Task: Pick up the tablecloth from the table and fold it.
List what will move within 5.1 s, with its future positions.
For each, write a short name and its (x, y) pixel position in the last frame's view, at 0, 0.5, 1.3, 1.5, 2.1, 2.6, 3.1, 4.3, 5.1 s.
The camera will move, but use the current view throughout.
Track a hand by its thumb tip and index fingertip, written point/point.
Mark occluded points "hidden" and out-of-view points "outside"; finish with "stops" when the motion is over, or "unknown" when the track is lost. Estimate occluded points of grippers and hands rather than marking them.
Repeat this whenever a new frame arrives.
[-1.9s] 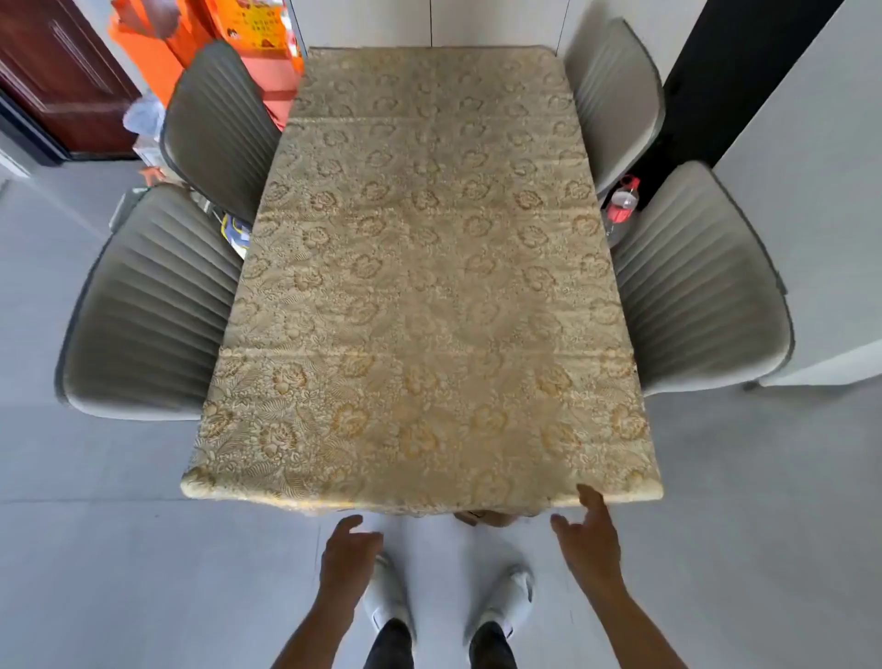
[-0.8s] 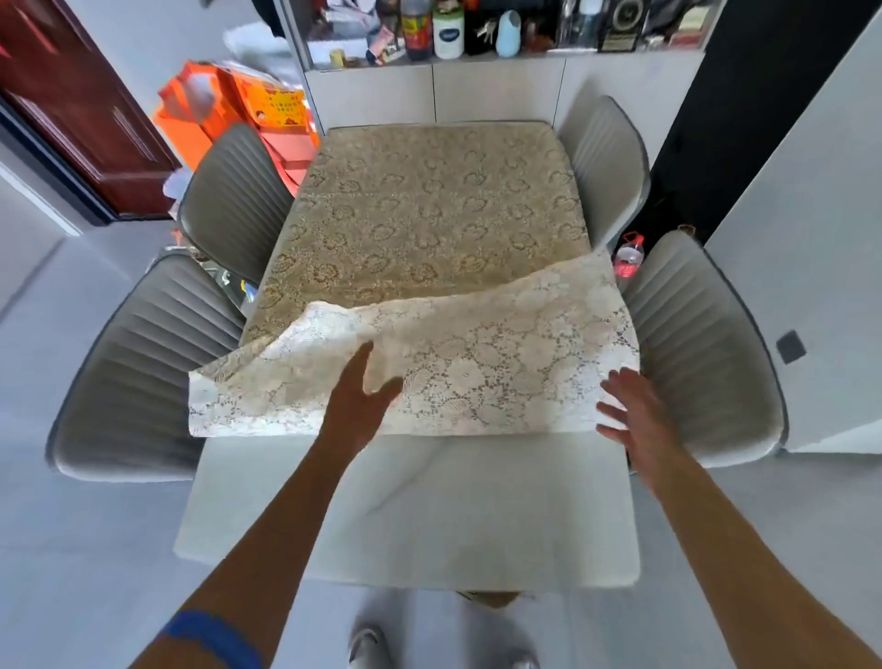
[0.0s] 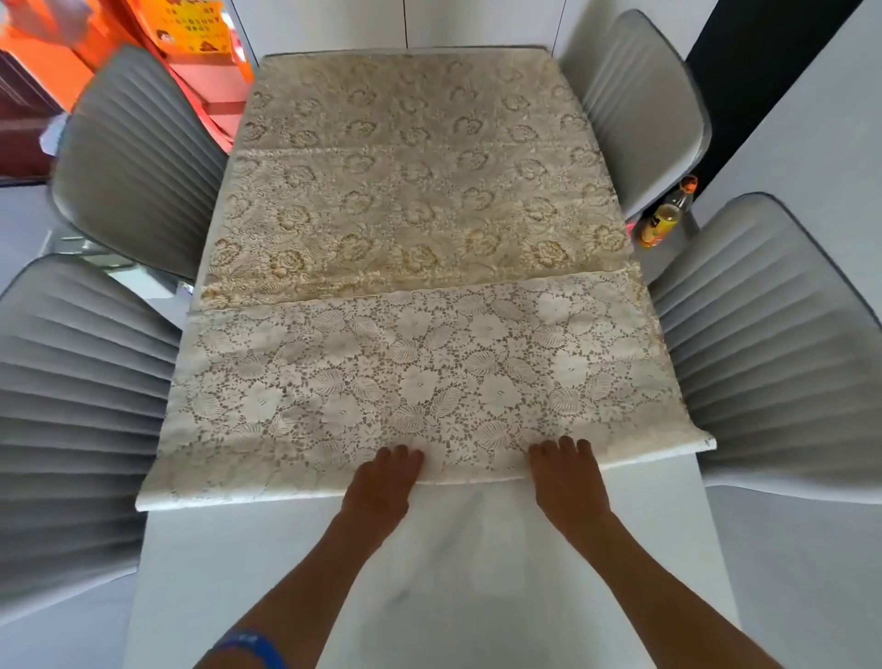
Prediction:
gold and cream lace tablecloth: (420, 269) (432, 392) (429, 362) (427, 365) (435, 377) (435, 348) (441, 300) (441, 300) (451, 289)
left hand: (392, 504)/(410, 461) outside/(426, 630) (368, 471)/(367, 430) (367, 471)/(365, 445) (352, 490)/(354, 454) (321, 321)/(325, 271) (461, 440)/(440, 376) (744, 301)/(676, 255) (583, 240)/(543, 233)
right hand: (570, 513)/(558, 488) (561, 624)/(548, 613) (534, 472)/(539, 417) (535, 467)/(536, 417) (541, 447)/(529, 411) (576, 328)/(588, 280) (606, 437)/(601, 377) outside (560, 194)/(546, 177)

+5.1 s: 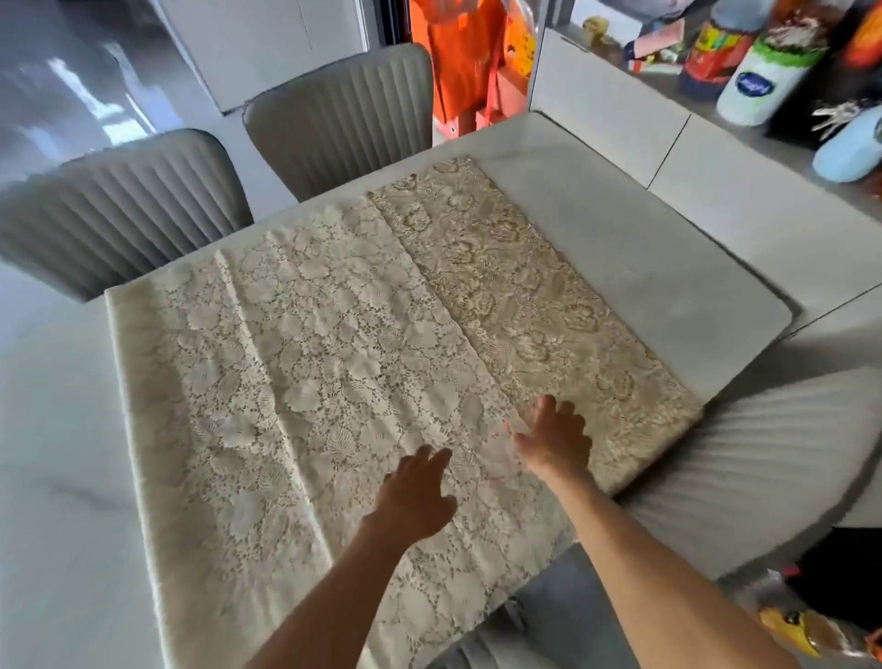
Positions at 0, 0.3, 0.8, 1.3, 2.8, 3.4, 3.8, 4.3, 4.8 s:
gold and cream lace tablecloth: (365, 386) (372, 383) (397, 396) (423, 372) (437, 382) (417, 392) (378, 432) (338, 452) (334, 449)
left hand: (450, 491)/(446, 441) (474, 499)/(468, 455) (492, 502)/(485, 459) (578, 427)/(560, 387) (415, 583)/(391, 538) outside outside outside (268, 642)/(260, 668)
right hand: (519, 435)/(540, 408) (514, 433)/(529, 429) (511, 431)/(514, 437) (634, 341)/(636, 347) (666, 402)/(668, 382) (613, 416)/(603, 395) (484, 481)/(467, 448) outside outside

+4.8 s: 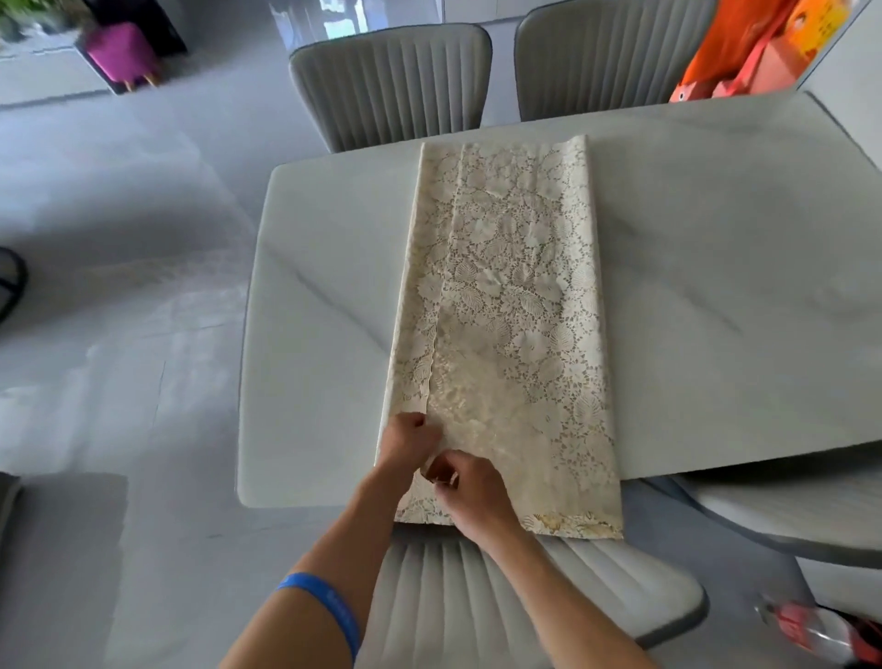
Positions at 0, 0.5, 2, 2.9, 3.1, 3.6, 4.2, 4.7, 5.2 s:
gold and cream lace tablecloth: (503, 328) (469, 340) (351, 328) (363, 331) (365, 331) (364, 333) (374, 336) (387, 332) (389, 332)
left hand: (435, 427)/(432, 437) (365, 465)/(367, 476) (277, 508)/(298, 502) (341, 511)/(353, 509) (348, 517)/(354, 517) (356, 537)/(364, 537) (238, 488)/(243, 484) (238, 437)/(238, 422) (245, 438)/(232, 436)
right hand: (441, 484)/(424, 478) (555, 488)/(573, 472) (323, 518)/(336, 512) (362, 505)/(366, 514) (371, 507)/(371, 521) (364, 532)/(363, 529) (363, 543)/(381, 535) (397, 511)/(404, 517) (399, 510)/(403, 516)

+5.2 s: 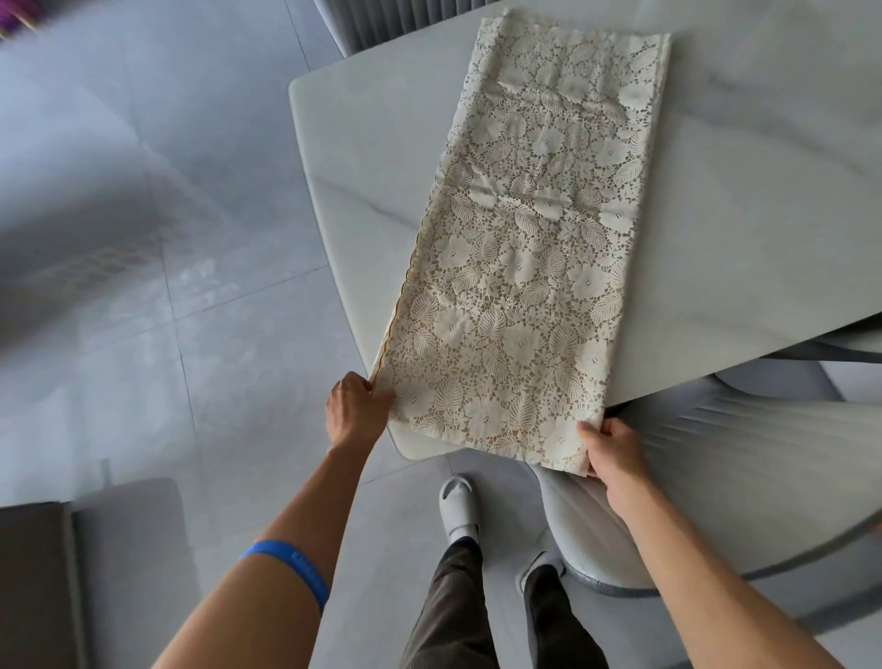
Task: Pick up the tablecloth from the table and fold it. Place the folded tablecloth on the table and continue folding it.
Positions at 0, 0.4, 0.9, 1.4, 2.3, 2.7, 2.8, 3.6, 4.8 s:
gold and cream lace tablecloth: (526, 241) (526, 241) (527, 240) (526, 239) (490, 226) (399, 349) (356, 398) hidden outside
left hand: (390, 392)/(372, 393) (382, 401)/(376, 406) (387, 381)/(383, 384) (377, 373)/(375, 389) (295, 266)/(308, 227) (213, 297)/(196, 301) (165, 322)/(139, 329) unknown
right hand: (580, 424)/(580, 430) (577, 425)/(579, 430) (578, 425)/(578, 428) (587, 429)/(600, 421) (698, 336)/(702, 318) (789, 448)/(775, 468) (772, 510)/(773, 533) unknown

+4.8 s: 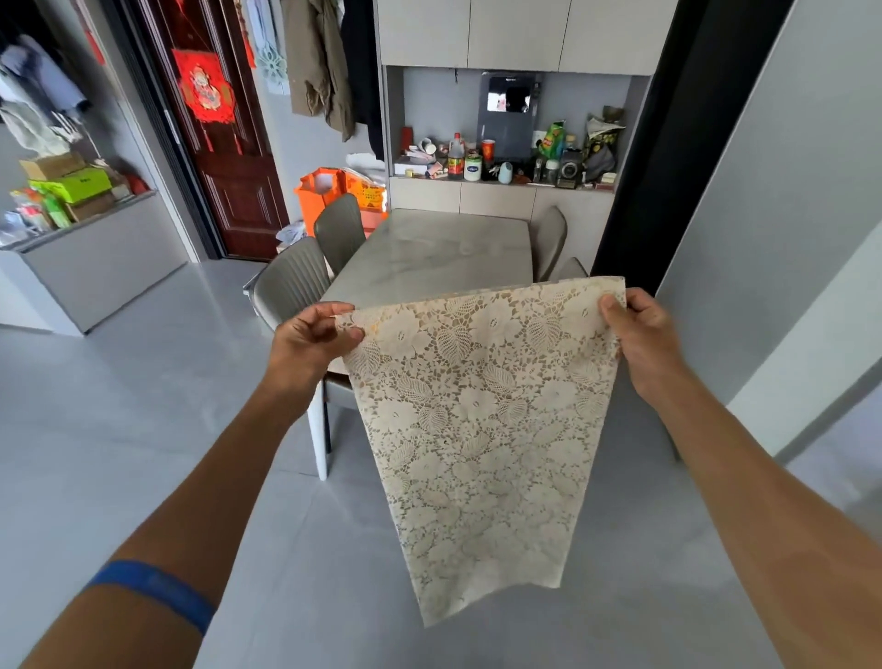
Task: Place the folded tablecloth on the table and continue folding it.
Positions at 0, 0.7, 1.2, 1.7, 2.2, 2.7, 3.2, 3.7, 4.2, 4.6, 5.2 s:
gold and cream lace tablecloth: (480, 441) (409, 379) (440, 236) (456, 98) (427, 288) (419, 294) (425, 302) (423, 297) (426, 299) (427, 300) (428, 307)
left hand: (359, 338)/(354, 327) (310, 245)/(311, 241) (374, 128)/(373, 127) (386, 80)/(387, 76) (374, 338)/(379, 331) (359, 334)/(362, 330) (380, 308)/(380, 312) (376, 338)/(371, 338) (373, 332)/(372, 336) (376, 339)/(372, 338) (415, 336)/(409, 323)
right hand: (601, 297)/(597, 296) (517, 257)/(519, 252) (496, 123)/(501, 125) (518, 79)/(523, 73) (472, 340)/(470, 339) (466, 341)/(466, 344) (469, 314)/(467, 317) (459, 340)/(462, 344) (467, 347)/(470, 352) (469, 351)/(472, 352) (444, 338)/(454, 326)

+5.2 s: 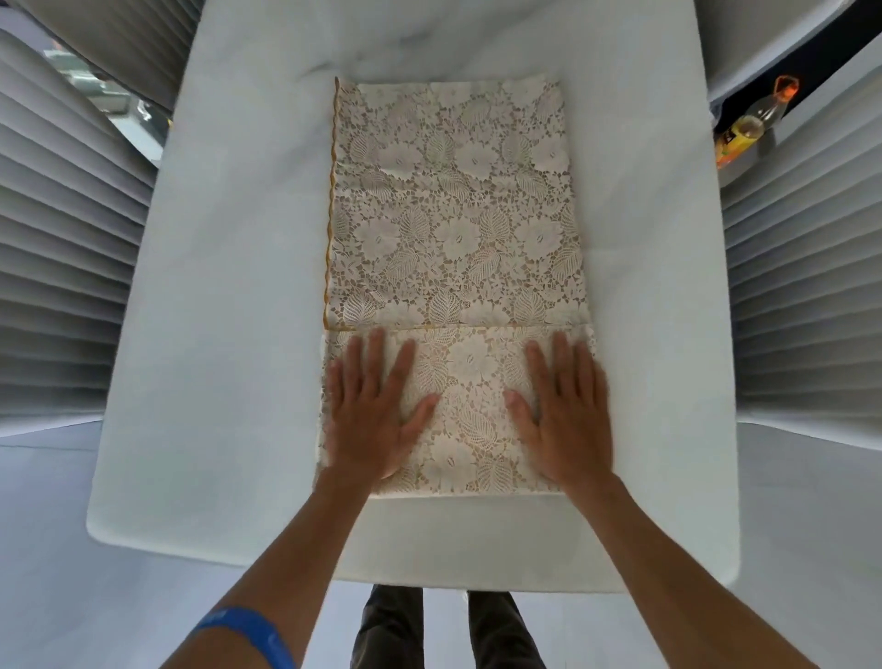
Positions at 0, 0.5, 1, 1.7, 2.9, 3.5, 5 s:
gold and cream lace tablecloth: (455, 287) (459, 287) (457, 287) (491, 336) (494, 310) (494, 312) (490, 323)
left hand: (432, 396)/(407, 342) (394, 428)/(361, 375) (382, 505)/(398, 447) (335, 458)/(329, 457) (350, 397)/(341, 406) (351, 411)/(338, 402) (415, 196)/(409, 186)
right hand: (512, 394)/(535, 344) (538, 425)/(567, 379) (564, 482)/(545, 437) (659, 479)/(675, 511) (606, 417)/(626, 442) (621, 415)/(635, 420) (603, 212)/(601, 201)

